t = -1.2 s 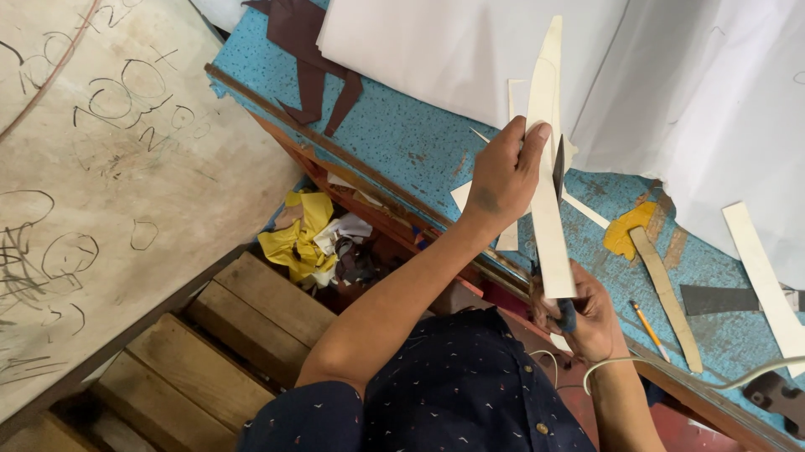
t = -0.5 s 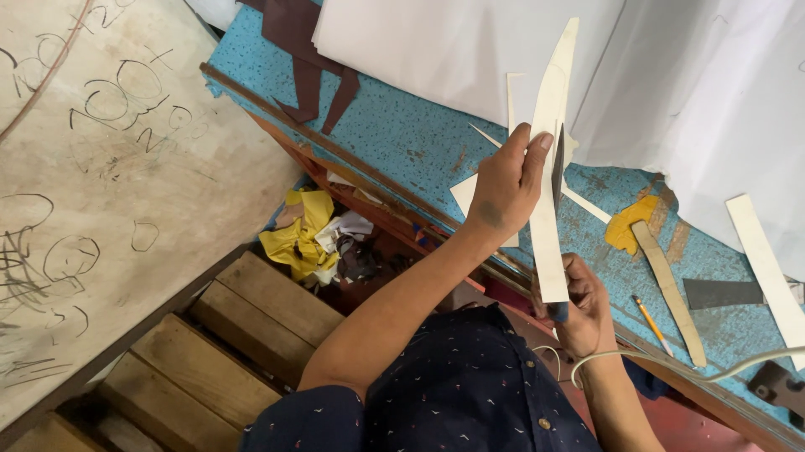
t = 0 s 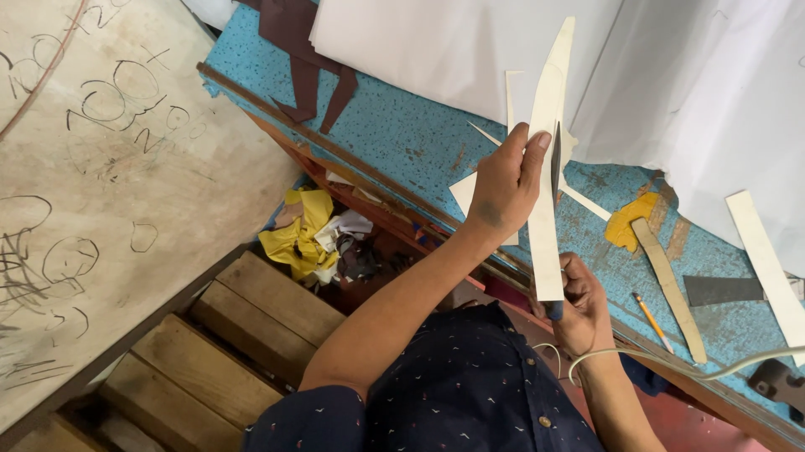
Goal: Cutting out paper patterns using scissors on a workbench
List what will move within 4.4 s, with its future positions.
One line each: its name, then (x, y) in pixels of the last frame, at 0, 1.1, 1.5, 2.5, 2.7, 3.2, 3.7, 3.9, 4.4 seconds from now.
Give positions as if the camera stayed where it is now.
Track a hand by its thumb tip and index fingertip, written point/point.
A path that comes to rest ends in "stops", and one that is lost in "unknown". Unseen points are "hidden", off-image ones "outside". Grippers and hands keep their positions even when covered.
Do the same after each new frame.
curved cream paper pattern strip: (543, 183) (540, 199) (536, 210) (537, 229) (539, 241) (533, 240) (532, 253) (527, 257) (523, 258)
large black scissors: (556, 201) (554, 199) (548, 200) (552, 202) (552, 205) (547, 208) (545, 205) (538, 207) (535, 204)
left hand: (542, 136)/(529, 168) (538, 131)/(530, 164) (537, 121)/(529, 159) (533, 124)/(532, 155) (532, 132)/(533, 160) (529, 138)/(532, 163) (527, 153)/(528, 175) (523, 154)/(524, 178) (520, 163)/(520, 179)
right hand: (540, 286)/(542, 279) (539, 287)/(545, 282) (533, 290)/(537, 280) (539, 287)/(538, 277) (543, 287)/(541, 274) (539, 284)/(538, 275) (534, 267)/(530, 267) (530, 270)/(526, 267) (528, 273)/(527, 270)

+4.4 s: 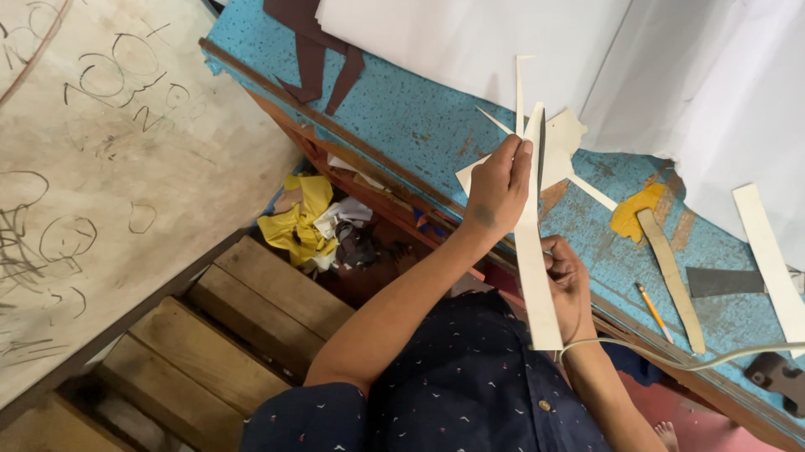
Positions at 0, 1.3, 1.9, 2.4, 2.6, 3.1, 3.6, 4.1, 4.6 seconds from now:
curved cream paper pattern strip: (528, 245) (457, 231) (458, 227) (460, 229) (459, 228) (454, 235) (497, 193) (575, 178) (645, 177)
large black scissors: (541, 191) (550, 227) (545, 226) (550, 228) (548, 227) (540, 233) (613, 224) (631, 226) (635, 246)
left hand: (528, 148)/(527, 165) (527, 164)/(529, 158) (523, 168)/(527, 159) (526, 169)/(529, 163) (527, 167)/(530, 163) (518, 178)/(521, 172) (508, 139)/(514, 122) (574, 109)/(571, 113) (652, 118)/(647, 132)
right hand: (532, 260)/(530, 257) (547, 272)/(547, 265) (541, 274)/(541, 266) (548, 275)/(543, 267) (547, 278)/(544, 270) (536, 281)/(539, 276) (627, 281)/(633, 267) (634, 247)/(643, 230) (654, 233)/(646, 240)

